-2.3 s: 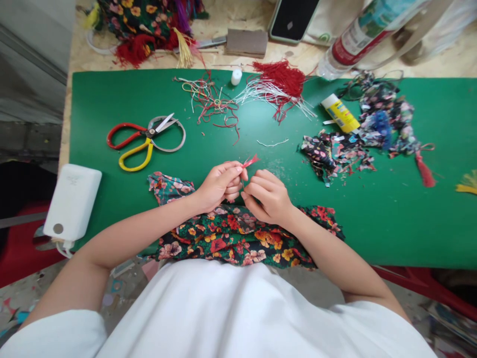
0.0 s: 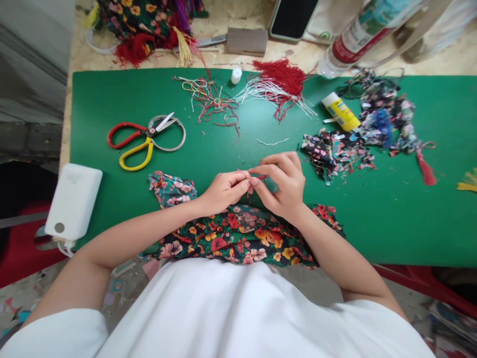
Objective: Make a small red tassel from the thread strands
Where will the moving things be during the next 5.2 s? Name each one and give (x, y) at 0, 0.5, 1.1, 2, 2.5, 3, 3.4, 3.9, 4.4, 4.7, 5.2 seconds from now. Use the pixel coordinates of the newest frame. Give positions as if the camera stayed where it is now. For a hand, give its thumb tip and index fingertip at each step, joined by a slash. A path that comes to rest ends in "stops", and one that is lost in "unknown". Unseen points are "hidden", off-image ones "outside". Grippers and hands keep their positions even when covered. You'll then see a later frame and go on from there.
small red thread tassel: (250, 177) (251, 178) (258, 180) (253, 182) (253, 183) (253, 185) (253, 187) (256, 190) (259, 190) stops
left hand: (255, 179)/(249, 193) (255, 178)/(250, 193) (256, 182)/(252, 193) (257, 182)/(250, 195) (258, 184)/(251, 198) (257, 192)/(253, 202) stops
right hand: (250, 178)/(250, 173) (252, 178)/(255, 180) (250, 184)/(247, 180) (251, 181)/(253, 183) (253, 184)/(254, 185) (251, 189)/(261, 183) (252, 188)/(264, 180) (250, 181)/(262, 174) (250, 178)/(261, 173) stops

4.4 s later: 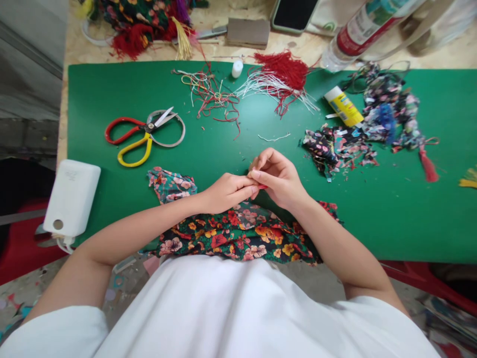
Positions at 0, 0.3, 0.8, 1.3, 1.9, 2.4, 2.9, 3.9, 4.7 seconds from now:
small red thread tassel: (260, 186) (261, 187) (262, 189) (261, 187) (261, 187) (252, 159) (251, 155) (258, 166) (262, 193)
left hand: (258, 189)/(253, 200) (259, 189)/(252, 201) (259, 191)/(253, 203) (259, 190)/(253, 202) (259, 188)/(252, 199) (252, 162)/(245, 177) (246, 162)/(251, 172) (254, 172)/(249, 187) (259, 186)/(247, 199)
right hand: (251, 174)/(262, 169) (252, 170)/(264, 165) (251, 171)/(265, 167) (249, 169)/(269, 166) (248, 165)/(267, 166) (273, 158)/(272, 162) (238, 178)/(243, 174) (253, 168)/(258, 171) (254, 186)/(254, 194)

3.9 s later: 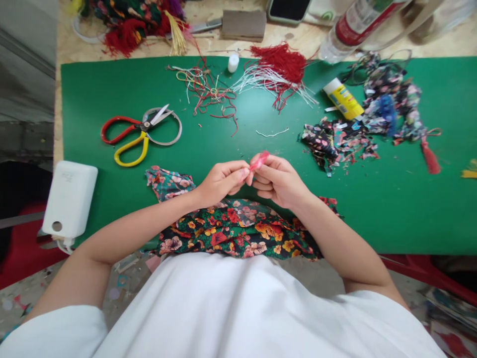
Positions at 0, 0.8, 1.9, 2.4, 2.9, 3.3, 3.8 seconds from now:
small red thread tassel: (256, 162) (260, 189) (253, 158) (254, 156) (262, 163) (268, 181) (266, 195)
left hand: (252, 168)/(247, 183) (258, 182)/(246, 196) (249, 158)/(241, 174) (248, 157)/(239, 173) (258, 173)/(244, 187) (262, 182)/(245, 192) (263, 177)/(245, 189)
right hand: (251, 164)/(256, 167) (253, 182)/(252, 190) (253, 177)/(248, 178) (251, 170)/(252, 177) (253, 167)/(252, 173) (253, 171)/(258, 176) (249, 177)/(256, 181)

